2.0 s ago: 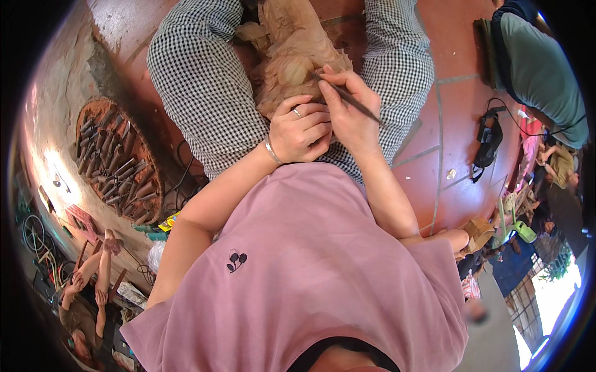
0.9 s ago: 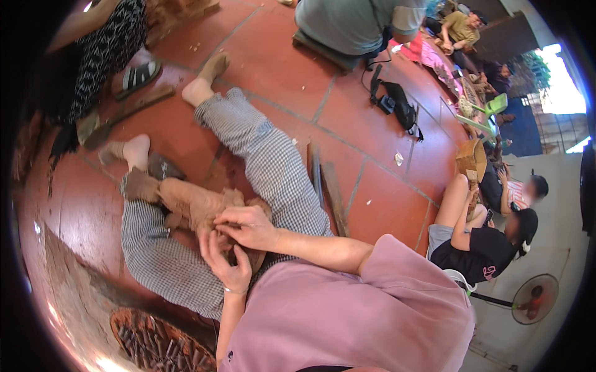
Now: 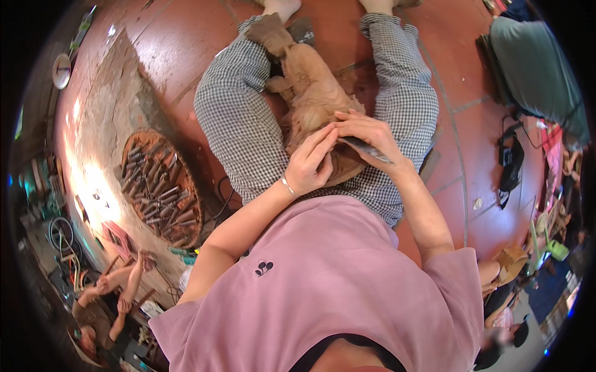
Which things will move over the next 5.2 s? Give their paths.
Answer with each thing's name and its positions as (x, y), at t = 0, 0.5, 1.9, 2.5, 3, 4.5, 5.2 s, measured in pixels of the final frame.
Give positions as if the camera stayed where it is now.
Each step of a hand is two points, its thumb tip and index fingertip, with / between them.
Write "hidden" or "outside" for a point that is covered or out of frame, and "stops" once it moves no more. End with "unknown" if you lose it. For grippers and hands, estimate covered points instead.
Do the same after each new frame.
carved wooden statue: (317, 98) (316, 99) (318, 99) (316, 97) (317, 99) (304, 92) (308, 92)
flat steel carving blade: (363, 147) (359, 137) (359, 144) (359, 142) (366, 134) hidden hidden
left hand: (325, 152)/(336, 129) (328, 151)/(340, 137) (329, 156)/(333, 153) (328, 158)/(331, 155) (329, 157)/(334, 155) (344, 129)/(339, 130) (347, 129)/(342, 130)
right hand: (342, 139)/(337, 127) (343, 132)/(345, 129) (339, 137)/(342, 133) (339, 136)/(341, 132) (347, 133)/(349, 129) (316, 104)/(315, 96) (304, 105)/(302, 97)

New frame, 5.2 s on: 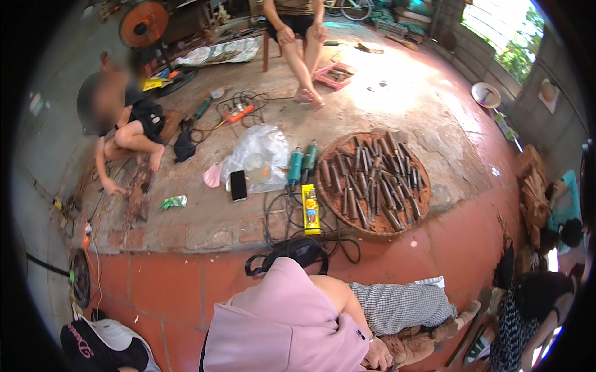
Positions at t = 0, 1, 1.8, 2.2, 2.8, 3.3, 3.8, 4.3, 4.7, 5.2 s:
left hand: (375, 365)/(374, 361) (365, 364)/(366, 362) (362, 365)/(364, 362) (363, 365)/(363, 362) (361, 365)/(363, 362) (360, 366)/(362, 364) (362, 360)/(365, 363) stops
right hand: (395, 340)/(398, 338) (388, 364)/(391, 360) (383, 371)/(385, 367) (383, 369)/(385, 369) (381, 368)/(384, 368) (377, 371)/outside (384, 368)/(383, 371) stops

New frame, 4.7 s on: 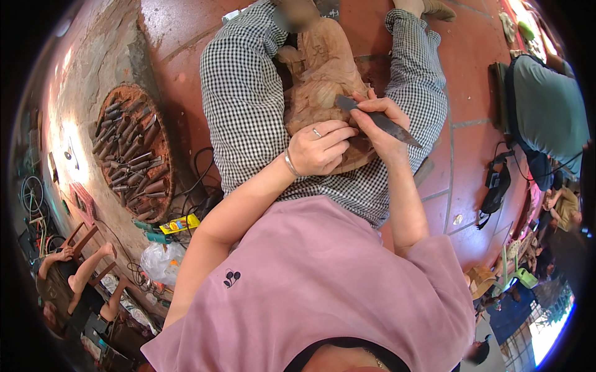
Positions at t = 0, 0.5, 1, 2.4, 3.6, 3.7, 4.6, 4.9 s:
carved wooden statue: (326, 82) (328, 81) (329, 82) (337, 89) (335, 82) stops
flat steel carving blade: (379, 121) (379, 118) (382, 115) (386, 126) (363, 141) (357, 138) (357, 146) (353, 152)
left hand: (339, 147)/(345, 142) (339, 146)/(345, 142) (338, 146)/(345, 142) (319, 105)/(322, 83) (332, 112)/(322, 81) (331, 112)/(320, 80) (329, 113)/(324, 84) (327, 114)/(326, 85)
right hand: (355, 111)/(358, 108) (355, 112)/(358, 108) (357, 107)/(361, 104) (368, 111)/(370, 109) (341, 122)/(348, 121) (337, 120)/(345, 119) (336, 125)/(343, 123) (332, 128)/(340, 125)

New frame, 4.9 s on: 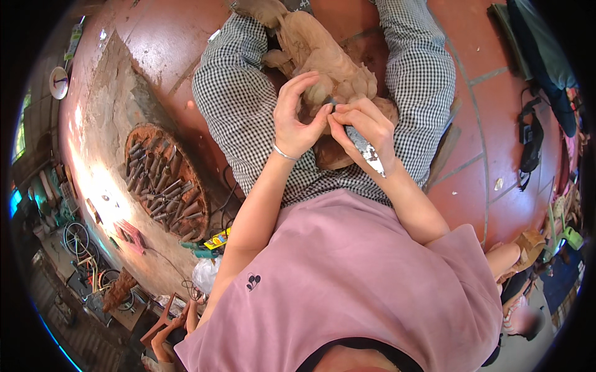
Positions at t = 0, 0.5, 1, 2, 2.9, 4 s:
flat steel carving blade: (358, 139) (347, 138) (346, 153) (309, 129) (299, 132) (298, 135)
left hand: (325, 106)/(314, 78) (323, 106)/(312, 76) (296, 107)/(293, 86) (322, 138)/(312, 144) (314, 129)/(309, 137) (314, 118)/(311, 131)
right hand: (330, 120)/(335, 115) (326, 119)/(331, 114) (331, 137)/(334, 124) (309, 137)/(315, 99) (301, 129)/(316, 92) (300, 126)/(310, 91)

